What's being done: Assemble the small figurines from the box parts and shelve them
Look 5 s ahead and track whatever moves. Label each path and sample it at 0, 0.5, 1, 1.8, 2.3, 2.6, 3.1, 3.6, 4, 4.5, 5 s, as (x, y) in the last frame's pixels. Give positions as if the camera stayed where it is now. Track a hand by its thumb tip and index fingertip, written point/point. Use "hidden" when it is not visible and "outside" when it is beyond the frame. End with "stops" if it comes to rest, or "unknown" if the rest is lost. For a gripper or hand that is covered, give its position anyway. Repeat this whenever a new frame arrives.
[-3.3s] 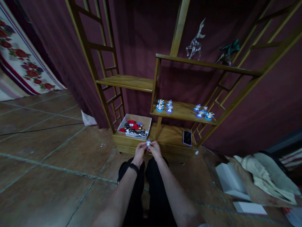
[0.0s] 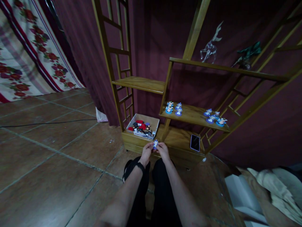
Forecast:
left hand: (155, 145)/(155, 144) (156, 146)/(156, 144) (155, 146)/(155, 144) (157, 147)/(156, 144) (157, 147)/(157, 145) (156, 146)/(157, 145) (156, 144)/(157, 144) (158, 146)/(157, 142) (159, 147)/(158, 142) (160, 149)/(159, 144) (157, 145)/(157, 142)

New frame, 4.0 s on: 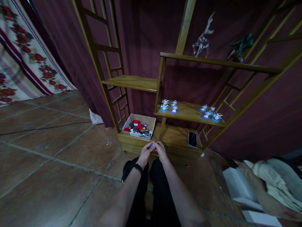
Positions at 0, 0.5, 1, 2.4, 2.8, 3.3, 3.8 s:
left hand: (156, 147)/(155, 142) (157, 149)/(156, 144) (154, 145)/(154, 142) (150, 142)/(153, 145) (153, 144)/(153, 144) stops

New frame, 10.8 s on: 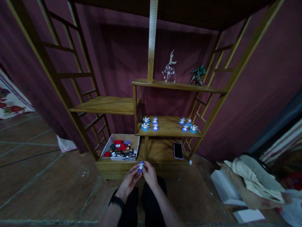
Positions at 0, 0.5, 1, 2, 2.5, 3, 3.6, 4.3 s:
small purple and white figurine: (141, 167) (140, 168) (140, 167) (141, 170) (141, 169) (142, 169) (152, 159) (165, 119)
right hand: (144, 168)/(142, 162) (144, 169)/(141, 164) (143, 169)/(141, 165) (142, 171)/(141, 167) (142, 170)/(142, 167) (143, 170)/(143, 163) (153, 160)/(153, 154) (165, 120)/(165, 116)

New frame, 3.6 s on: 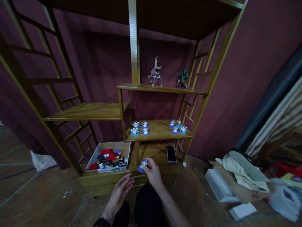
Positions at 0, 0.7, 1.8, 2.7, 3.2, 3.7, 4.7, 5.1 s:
small purple and white figurine: (143, 165) (155, 122) stops
left hand: (130, 178)/(131, 173) (131, 177)/(132, 173) (130, 178)/(131, 174) (130, 178)/(131, 174) (125, 180)/(126, 174) (120, 180)/(121, 174) (119, 181)/(119, 175) (117, 180)/(117, 175)
right hand: (144, 165)/(144, 159) (155, 123)/(155, 119) (154, 125)/(153, 122) (152, 128)/(154, 121) stops

